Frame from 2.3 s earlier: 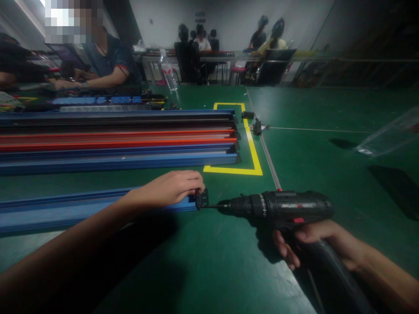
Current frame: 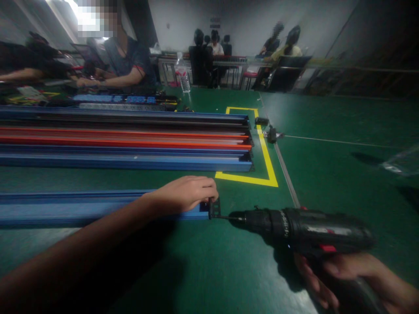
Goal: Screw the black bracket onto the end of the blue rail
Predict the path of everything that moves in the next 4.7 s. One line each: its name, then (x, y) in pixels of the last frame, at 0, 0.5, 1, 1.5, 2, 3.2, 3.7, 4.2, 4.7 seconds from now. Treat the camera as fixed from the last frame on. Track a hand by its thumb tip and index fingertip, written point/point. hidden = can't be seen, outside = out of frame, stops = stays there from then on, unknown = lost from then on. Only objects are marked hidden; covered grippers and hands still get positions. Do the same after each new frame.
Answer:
right hand: (333, 271)/(306, 267) (329, 266)/(308, 276) (336, 273)/(307, 278) (335, 266)/(310, 274) (334, 272)/(310, 278) (334, 273)/(305, 272) (331, 269)/(305, 268) (331, 270)/(307, 273) (332, 270)/(306, 267)

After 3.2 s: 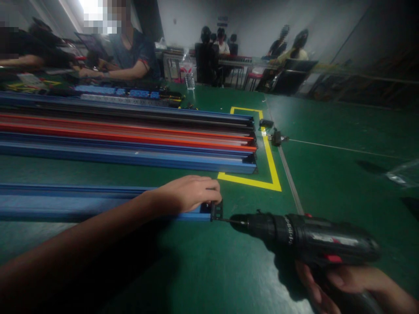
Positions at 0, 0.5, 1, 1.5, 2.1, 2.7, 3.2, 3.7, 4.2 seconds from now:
right hand: (339, 285)/(308, 281) (335, 281)/(308, 278) (335, 282)/(309, 282) (336, 281)/(309, 277) (334, 278)/(309, 279) (338, 280)/(310, 278) (337, 280)/(309, 277) (337, 278)/(308, 276) (334, 274)/(309, 275)

